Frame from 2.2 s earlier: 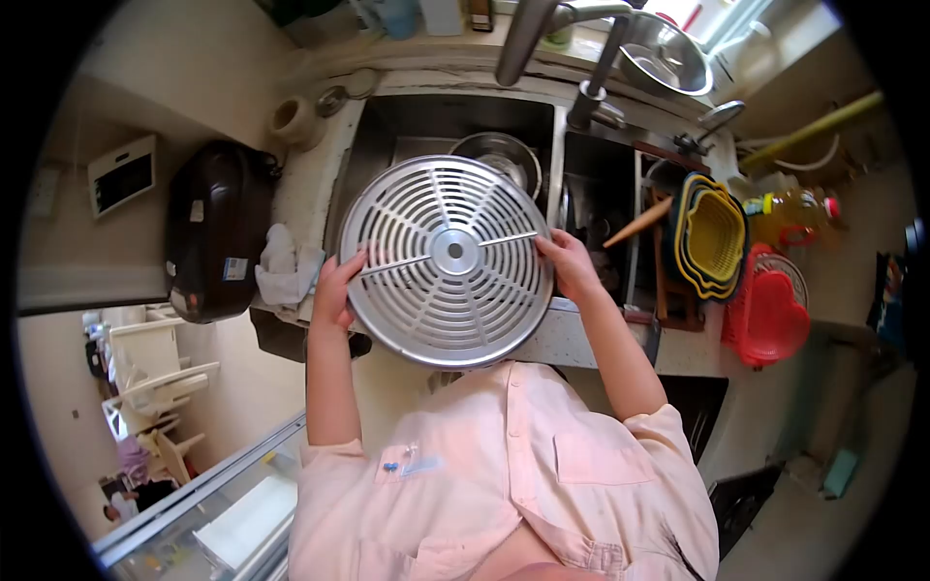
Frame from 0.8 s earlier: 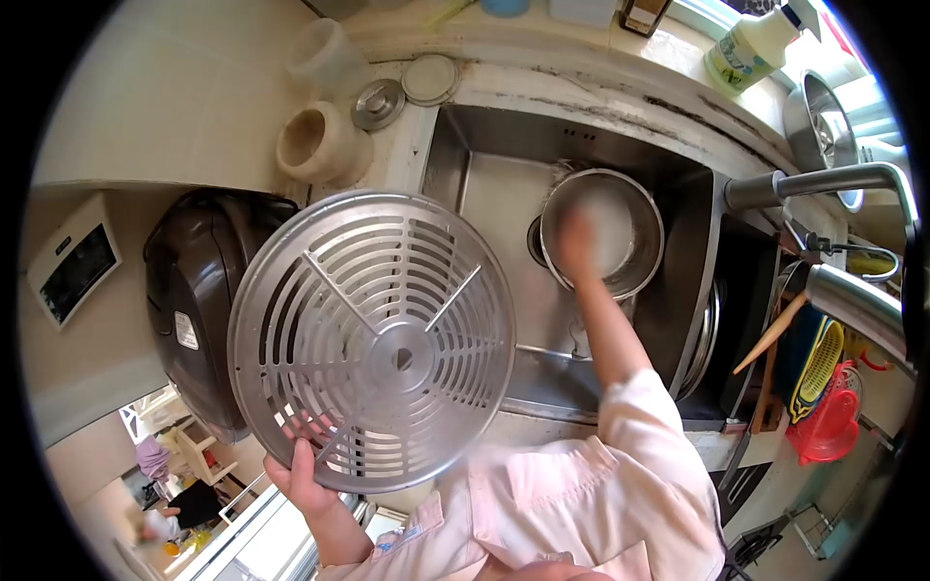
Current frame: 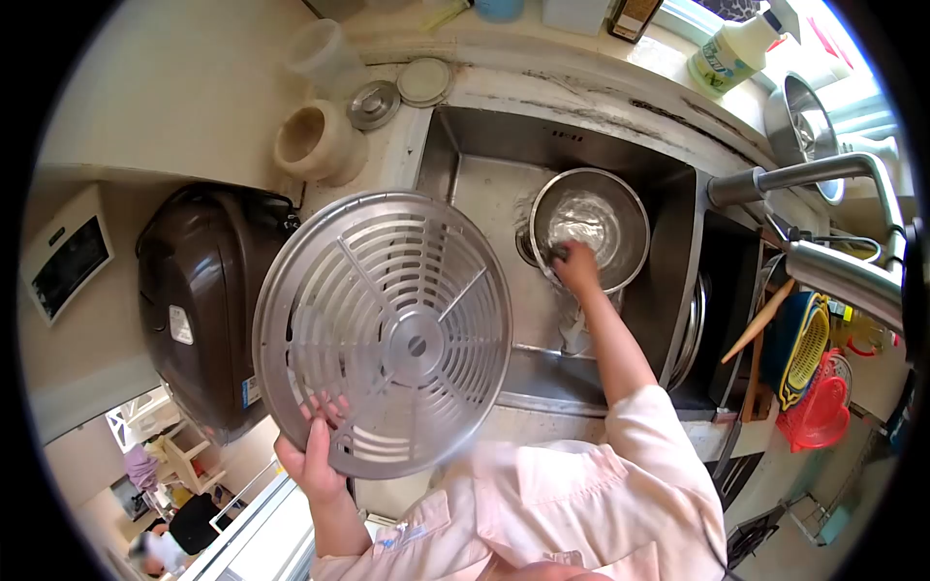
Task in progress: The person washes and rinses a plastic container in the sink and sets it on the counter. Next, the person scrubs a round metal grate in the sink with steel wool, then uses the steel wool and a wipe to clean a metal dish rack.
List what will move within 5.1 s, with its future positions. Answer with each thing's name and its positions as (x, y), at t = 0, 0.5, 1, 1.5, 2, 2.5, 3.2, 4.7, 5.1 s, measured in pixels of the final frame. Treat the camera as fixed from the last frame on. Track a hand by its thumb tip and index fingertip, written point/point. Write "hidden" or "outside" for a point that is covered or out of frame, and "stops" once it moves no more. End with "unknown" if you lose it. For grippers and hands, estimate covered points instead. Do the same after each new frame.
round slotted metal grate: (388, 336) (373, 353) (346, 375) (402, 334) (507, 275) (515, 273) (510, 274) (554, 263) (557, 259)
stainless steel bowl: (589, 231) (589, 226) (628, 222) (563, 240) (599, 230) stops
steel wool scrubber: (558, 253) (606, 291) (602, 289) (596, 286) (586, 281) (586, 281) (586, 281) (596, 262) (592, 275)
left hand: (314, 425)/(313, 397) (303, 416)/(301, 387) (289, 430)/(286, 402) (322, 378)/(329, 353) (465, 280)/(469, 264) (482, 274)/(483, 264) (481, 281)/(478, 271) (526, 251)/(515, 246) (514, 222)/(520, 234)
right hand: (558, 256)/(566, 243) (602, 271)/(596, 276) (664, 278)/(671, 242) (608, 267)/(607, 269) (668, 246)/(705, 226) (779, 215)/(770, 216) (591, 285)/(597, 266) (596, 275)/(611, 255) (602, 293)/(616, 274)

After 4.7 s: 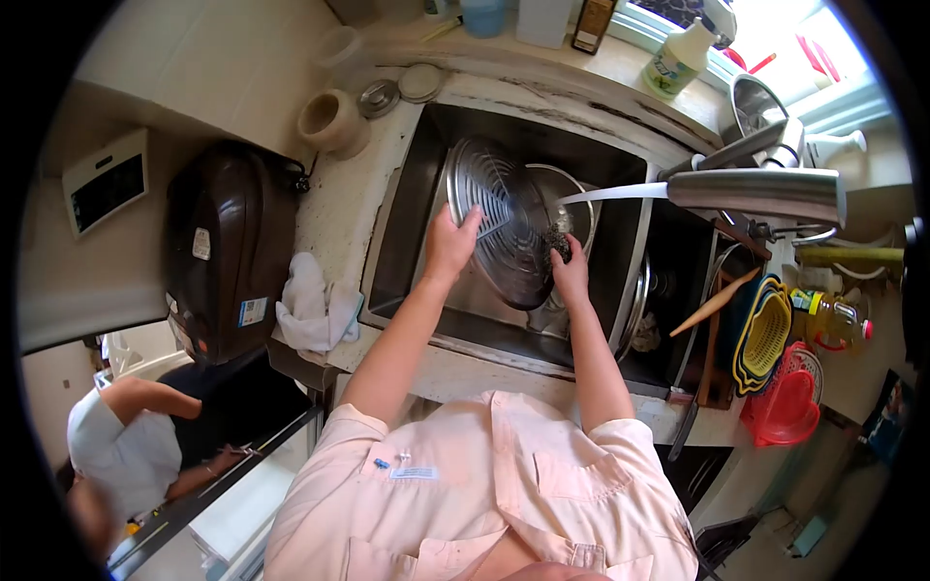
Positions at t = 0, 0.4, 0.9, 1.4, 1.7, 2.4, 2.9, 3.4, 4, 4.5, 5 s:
round slotted metal grate: (503, 222) (512, 226) (525, 233) (525, 248) (504, 232) (479, 217) (485, 208) (490, 209) (495, 229) (502, 234) (501, 244)
steel wool scrubber: (558, 244) (556, 257) (549, 210) (549, 210) (549, 210) (549, 210) (556, 220) (511, 203) (531, 220) hidden hidden
left hand: (479, 210)/(473, 208) (473, 190)/(478, 200) (501, 209)/(505, 213) (473, 188)/(491, 207) (459, 221)/(469, 218) (446, 221)/(457, 207) (453, 219)/(461, 198) (457, 229)/(462, 207) (451, 221)/(458, 210) (452, 229)/(458, 222) (438, 243)/(444, 244)
right hand: (553, 251)/(568, 235) (554, 262)/(570, 249) (554, 281)/(559, 261) (527, 319)/(524, 289) (517, 321)/(517, 294) (552, 241)/(559, 216) (550, 219)/(558, 221) (507, 210)/(525, 198) (531, 216)/(541, 211) (533, 286)/(541, 274) (529, 323)/(537, 310)

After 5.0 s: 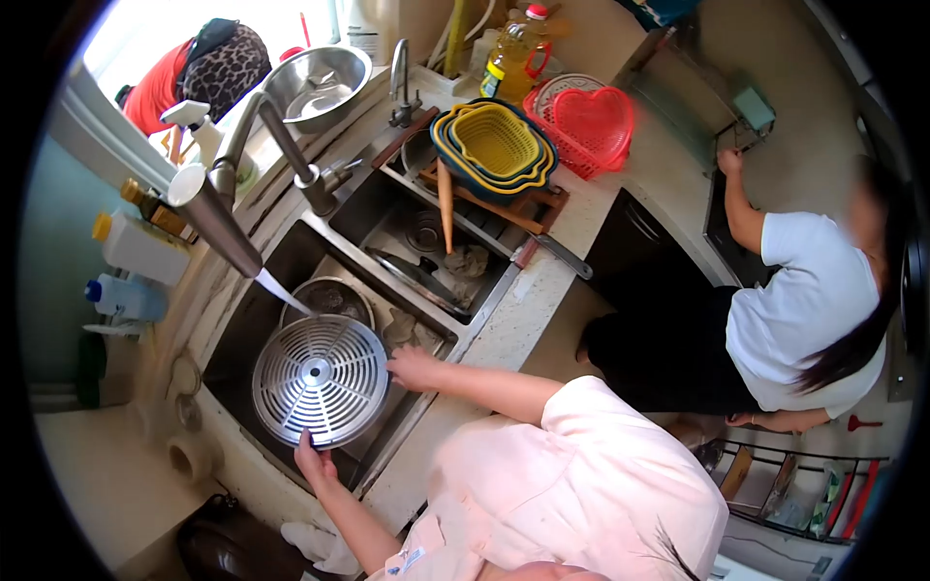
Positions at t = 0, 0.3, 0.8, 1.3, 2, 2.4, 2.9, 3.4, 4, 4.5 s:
round slotted metal grate: (320, 379) (322, 380) (331, 358) (326, 347) (305, 378) (297, 403) (301, 395) (303, 384) (283, 407) (280, 405)
gray dishcloth: (403, 331) (403, 331) (403, 331) (403, 331) (403, 331) (403, 331) (403, 331) (407, 356) (337, 323) (364, 339)
left hand: (303, 428)/(308, 423) (306, 431)/(305, 426) (321, 414)/(332, 410) (317, 400)/(326, 396) (289, 433)/(289, 425) (287, 445)/(286, 439) (288, 436)/(288, 430) (282, 433)/(277, 434) (259, 445)/(257, 442) (256, 440)/(255, 440)
right hand: (397, 381)/(389, 369) (394, 384)/(390, 375) (401, 380)/(395, 370) (391, 361)/(388, 357) (366, 346)/(363, 326) (323, 209)/(327, 182) (317, 191)/(336, 157) (406, 345)/(406, 339) (344, 327)/(332, 317) (360, 346)/(359, 330)

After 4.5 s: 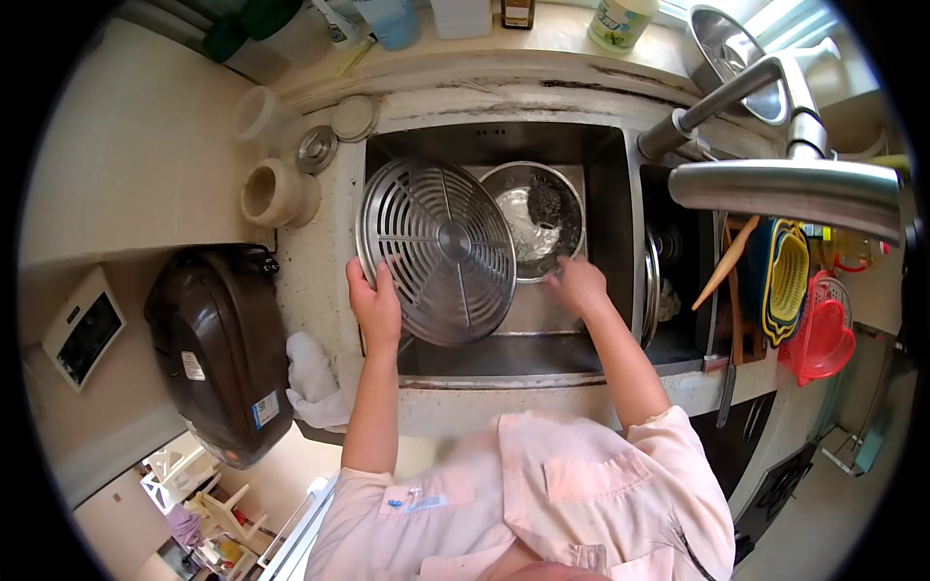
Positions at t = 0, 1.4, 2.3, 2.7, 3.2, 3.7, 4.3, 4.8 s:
round slotted metal grate: (437, 251) (478, 243) (515, 232) (534, 249) (534, 249) (532, 254) (524, 235) (510, 229)
steel wool scrubber: (545, 203) (568, 228) (592, 245) (584, 296) (606, 338) (680, 384) (793, 456) (766, 405)
left hand: (381, 261)/(378, 258) (409, 253)/(394, 245) (456, 258)/(438, 241) (509, 301)/(500, 264) (495, 353)/(486, 304) (501, 317)/(492, 291) (522, 285)/(508, 268) (486, 273)/(472, 269)
right hand: (550, 277)/(561, 263) (562, 240)/(564, 218) (574, 242)/(578, 220) (561, 276)/(566, 262) (561, 287)/(563, 260) (610, 317)/(625, 292) (730, 390)/(731, 370) (751, 387)/(744, 371)

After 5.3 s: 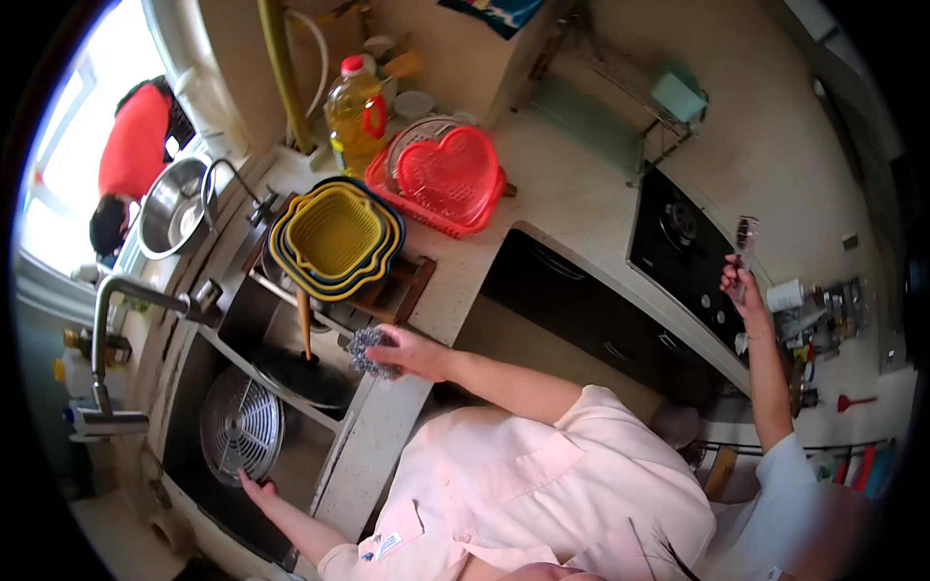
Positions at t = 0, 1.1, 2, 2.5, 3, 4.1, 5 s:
round slotted metal grate: (241, 427) (252, 461) (285, 370) (296, 367) stops
steel wool scrubber: (373, 352) (392, 356) (434, 349) (394, 352) (351, 330) (364, 371) (552, 287)
left hand: (235, 466)/(244, 459) (229, 519)/(232, 510) (263, 429)/(268, 419) (292, 426)/(287, 423) (266, 434)/(256, 433) (285, 580)/outside (543, 289)/(540, 277)
right hand: (367, 350)/(363, 346) (389, 348)/(378, 328) (433, 341)/(425, 325) (412, 358)/(382, 333) (340, 342)/(337, 322) (358, 377)/(351, 361) (553, 277)/(530, 271)

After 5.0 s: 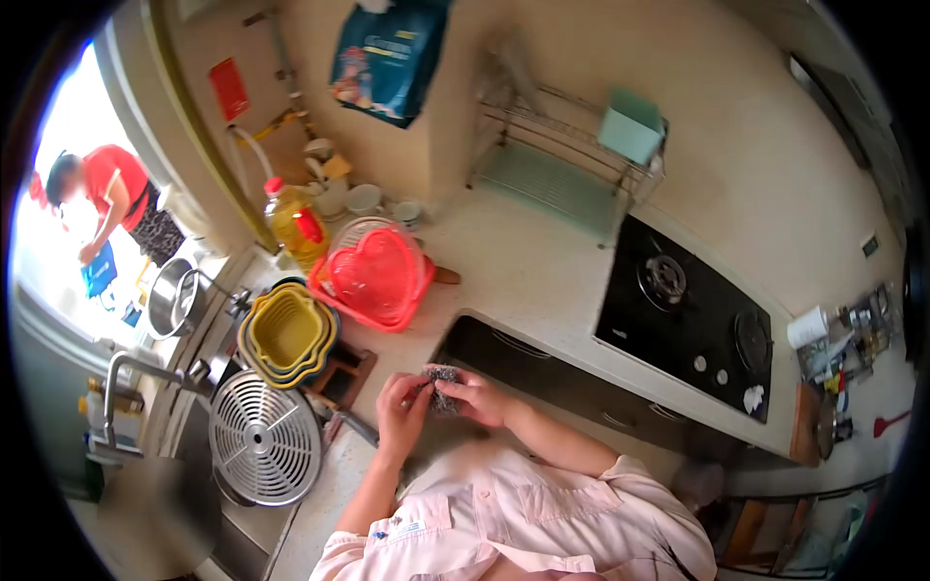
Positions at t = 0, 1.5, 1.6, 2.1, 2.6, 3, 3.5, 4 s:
steel wool scrubber: (443, 389) (601, 265) (594, 266) (559, 294) (577, 281) (646, 192) (650, 184) (643, 198)
left hand: (431, 392)/(427, 381) (598, 263)/(594, 255) (593, 265)/(588, 255) (561, 294)/(555, 283) (581, 280)/(574, 267) (650, 198)/(646, 183) (647, 196)/(648, 184) (641, 202)/(645, 190)
right hand: (440, 381)/(426, 373) (608, 275)/(603, 250) (619, 256)/(615, 245) (628, 199)/(630, 202) (598, 261)/(594, 258) (635, 210)/(635, 204) (633, 215)/(631, 211) (630, 214)/(631, 212)

